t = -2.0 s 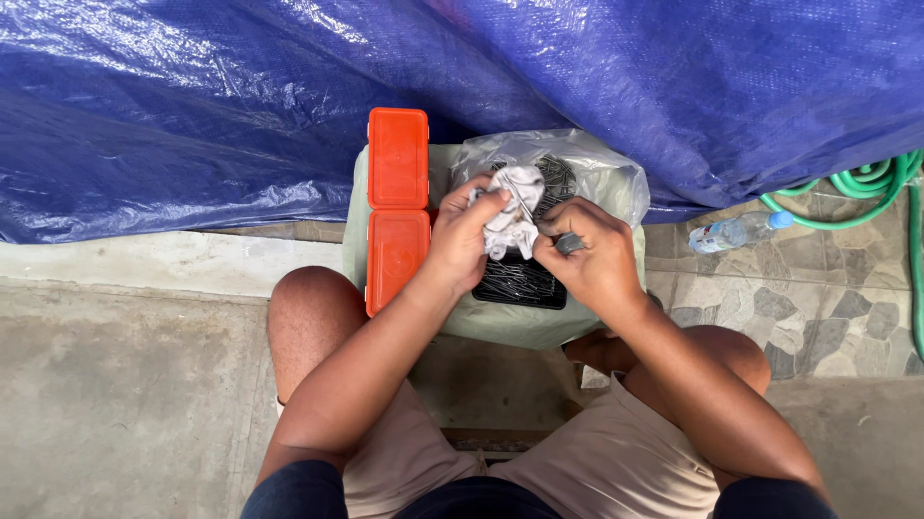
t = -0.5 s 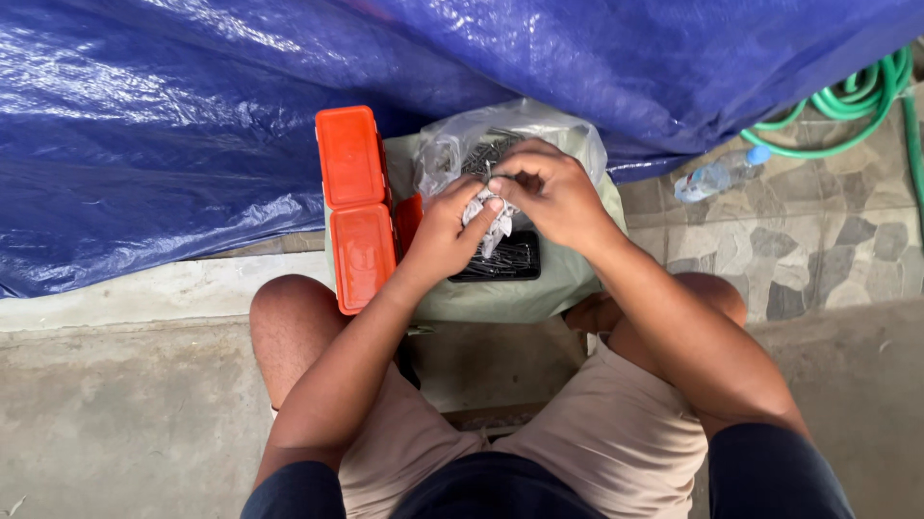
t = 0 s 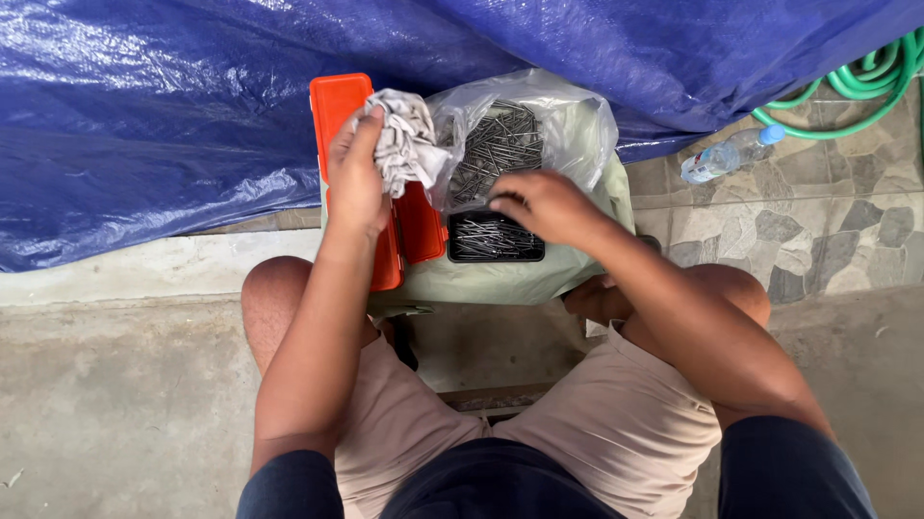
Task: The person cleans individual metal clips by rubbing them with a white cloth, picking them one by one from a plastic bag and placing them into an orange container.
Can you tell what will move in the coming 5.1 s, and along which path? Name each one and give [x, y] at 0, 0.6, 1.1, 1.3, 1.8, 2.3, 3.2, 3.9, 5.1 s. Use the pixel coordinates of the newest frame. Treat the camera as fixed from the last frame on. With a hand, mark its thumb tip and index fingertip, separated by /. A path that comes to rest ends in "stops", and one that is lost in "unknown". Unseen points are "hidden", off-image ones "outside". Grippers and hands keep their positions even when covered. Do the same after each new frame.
crumpled white cloth: [406, 140] [411, 137] [420, 140] [423, 141] [441, 150] [459, 149] [465, 157] [496, 219] [468, 159]
thin metal nail: hidden hidden hidden hidden [514, 140] [470, 141] [450, 135] [516, 170] [491, 147]
left hand: [382, 104]/[396, 108] [390, 107]/[400, 107] [403, 107]/[414, 107] [408, 107]/[417, 107] [430, 122]/[437, 117] [443, 137]/[442, 117] [464, 142]/[469, 142] [511, 212]/[506, 210] [488, 164]/[477, 143]
right hand: [492, 211]/[492, 200] [529, 146]/[528, 142] [516, 170]/[519, 167] [517, 146]/[517, 140] [535, 121]/[532, 111] [490, 142]/[488, 144] [488, 149]/[492, 162] [525, 152]/[519, 154] [496, 162]/[496, 151]

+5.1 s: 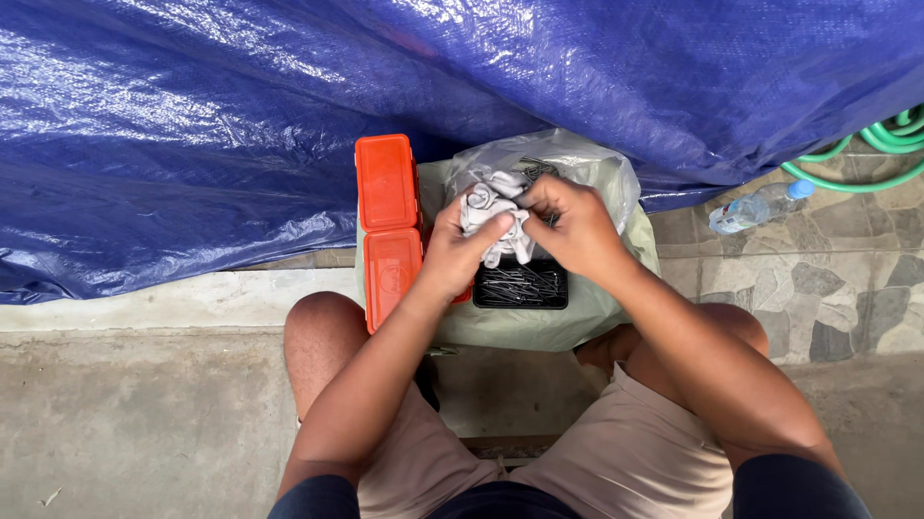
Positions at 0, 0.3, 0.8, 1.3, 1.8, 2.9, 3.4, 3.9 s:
crumpled white cloth: [495, 213] [456, 196] [427, 181] [431, 186] [440, 182] [467, 202] [502, 212] [472, 201]
thin metal nail: [517, 203] [510, 224] hidden hidden hidden hidden hidden hidden
thin metal nail: hidden hidden hidden hidden hidden [538, 212] [491, 196] [530, 190]
left hand: [514, 219]/[504, 199] [453, 181]/[454, 179] [422, 159]/[422, 162] [424, 172]/[427, 160] [437, 165]/[433, 162] [447, 196]/[454, 171] [505, 207]/[506, 205] [471, 189]/[475, 192]
right hand: [521, 216]/[521, 207] [517, 233]/[518, 224] [528, 278]/[518, 268] [545, 199]/[540, 201] [516, 222]/[510, 215] [570, 229]/[570, 232] [525, 232]/[526, 215] [537, 211]/[548, 216]

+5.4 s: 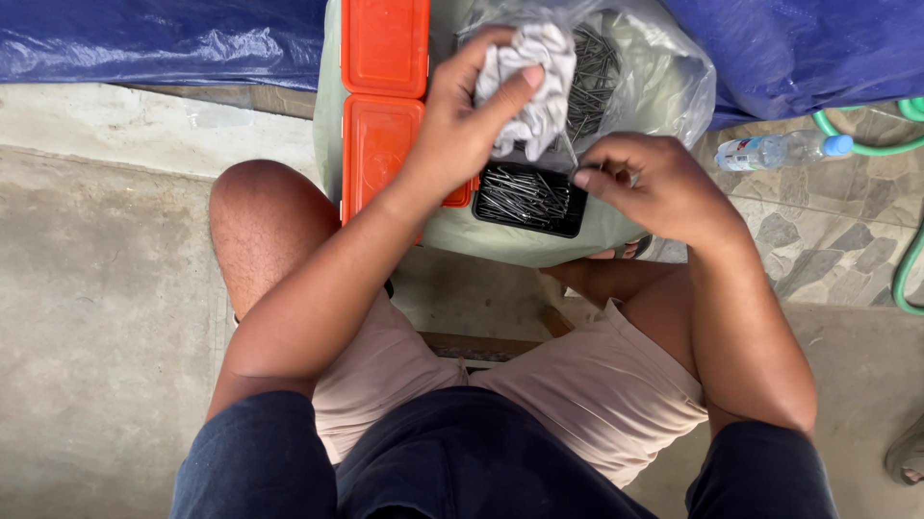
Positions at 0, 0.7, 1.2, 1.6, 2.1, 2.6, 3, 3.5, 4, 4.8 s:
crumpled white cloth: [530, 89] [478, 46] [469, 30] [480, 39] [516, 85] [540, 106] [537, 103] [536, 105] [535, 115] [552, 179]
thin metal nail: hidden hidden hidden hidden [608, 89] [569, 105] [576, 95] [570, 97] [570, 108] [570, 125]
left hand: [538, 78]/[535, 53] [463, 5]/[464, 5] outside [464, 7]/outside [480, 42]/[510, 46] [554, 80]/[561, 59] [539, 89]/[530, 43] [542, 74]/[542, 52] [549, 82]/[547, 62] [585, 164]/[577, 158]
right hand: [578, 176]/[583, 177] [584, 99]/[583, 96] [541, 105]/[539, 115] [562, 87]/[565, 89] [609, 92]/[604, 83] [571, 115]/[568, 109] [586, 100]/[580, 112] [583, 100]/[573, 108] [585, 104]/[578, 105] [578, 136]/[584, 123]

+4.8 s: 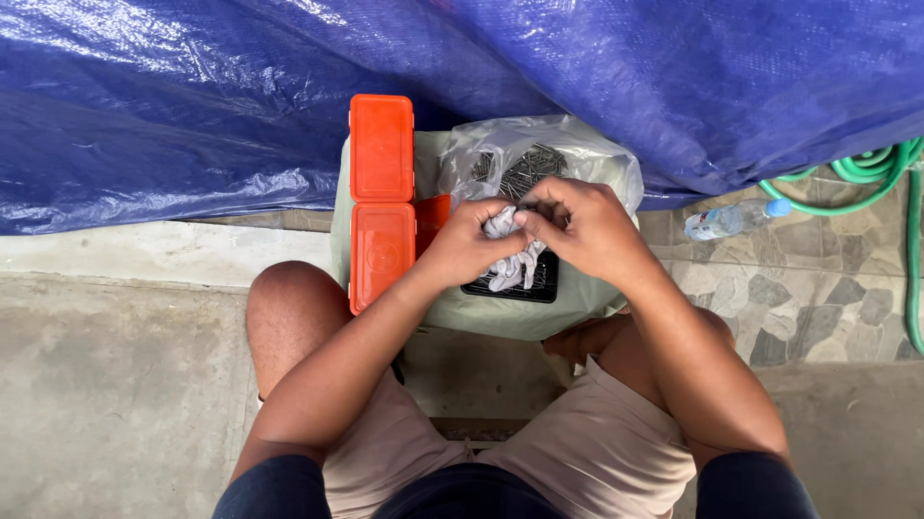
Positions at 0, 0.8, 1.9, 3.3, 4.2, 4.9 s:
crumpled white cloth: [511, 249] [505, 211] [444, 166] [463, 159] [483, 188] [502, 209]
thin metal nail: hidden hidden hidden [543, 147] [515, 183] [537, 164]
left hand: [534, 236]/[527, 232] [532, 218]/[520, 188] [438, 143]/[434, 142] [461, 138]/[461, 132] [500, 191]/[495, 178] [515, 210]/[516, 196]
right hand: [523, 215]/[526, 206] [531, 211]/[533, 203] [532, 261]/[530, 250] [566, 183]/[566, 178] [517, 191]/[518, 184] [532, 170]/[535, 175]

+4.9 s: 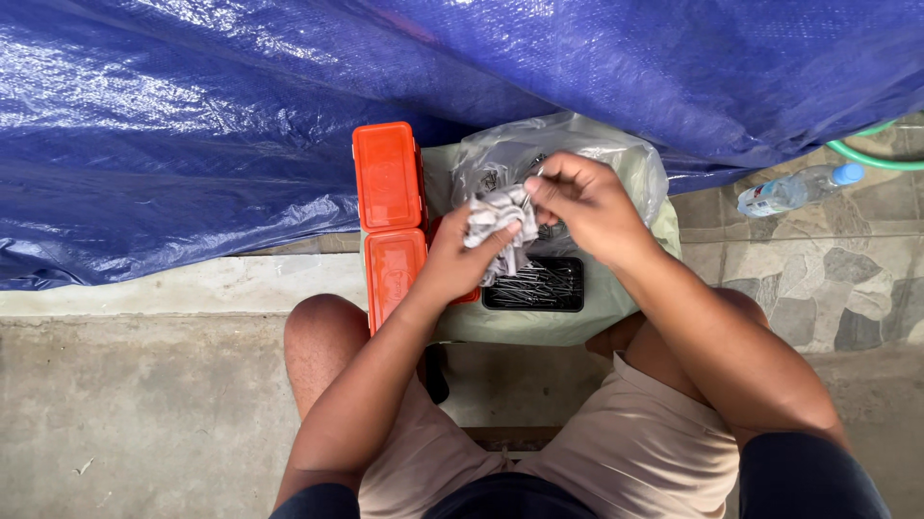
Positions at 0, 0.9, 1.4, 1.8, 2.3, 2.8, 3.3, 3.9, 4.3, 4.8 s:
crumpled white cloth: [502, 228] [478, 221] [485, 218] [419, 193] [420, 194] [416, 193] [419, 191] [432, 199] [436, 201] [489, 219]
thin metal nail: [534, 177] [519, 214] [531, 229] hidden hidden hidden hidden hidden hidden hidden
left hand: [516, 227]/[517, 212] [491, 206]/[488, 219] [498, 213]/[492, 209] [423, 181]/[422, 163] [424, 180]/[423, 175] [420, 179]/[422, 174] [423, 173]/[418, 171] [439, 178]/[431, 177] [444, 178]/[436, 177] [473, 208]/[484, 177]
right hand: [529, 184]/[534, 189] [535, 218]/[541, 213] [545, 231]/[548, 241] [528, 284]/[538, 271] [566, 192]/[562, 173] [531, 189]/[529, 168] [527, 206]/[530, 184] [560, 216]/[560, 184] [533, 212]/[531, 203] [556, 228]/[549, 190]

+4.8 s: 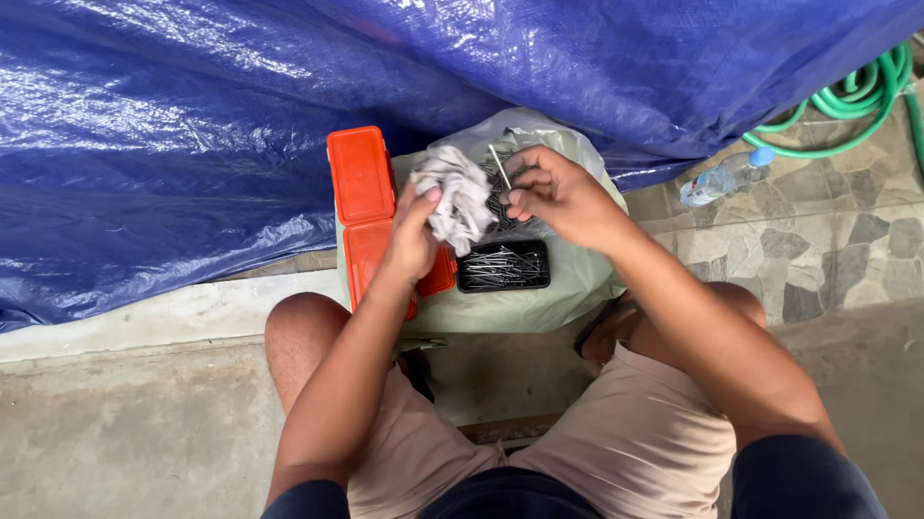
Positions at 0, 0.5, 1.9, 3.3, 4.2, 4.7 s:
crumpled white cloth: [455, 198] [486, 225] [487, 224] [496, 232] [415, 191] hidden
thin metal nail: [500, 167] [505, 219] [476, 194] [522, 215] hidden hidden
left hand: [440, 185]/[448, 162] [499, 211]/[497, 205] [482, 204]/[484, 186] [485, 203]/[487, 190] [389, 172]/[396, 157] unknown
right hand: [513, 201]/[505, 169] [510, 231]/[520, 204] [525, 221]/[523, 191] [536, 191]/[531, 201] [502, 200]/[508, 203] [481, 227]/[483, 207]

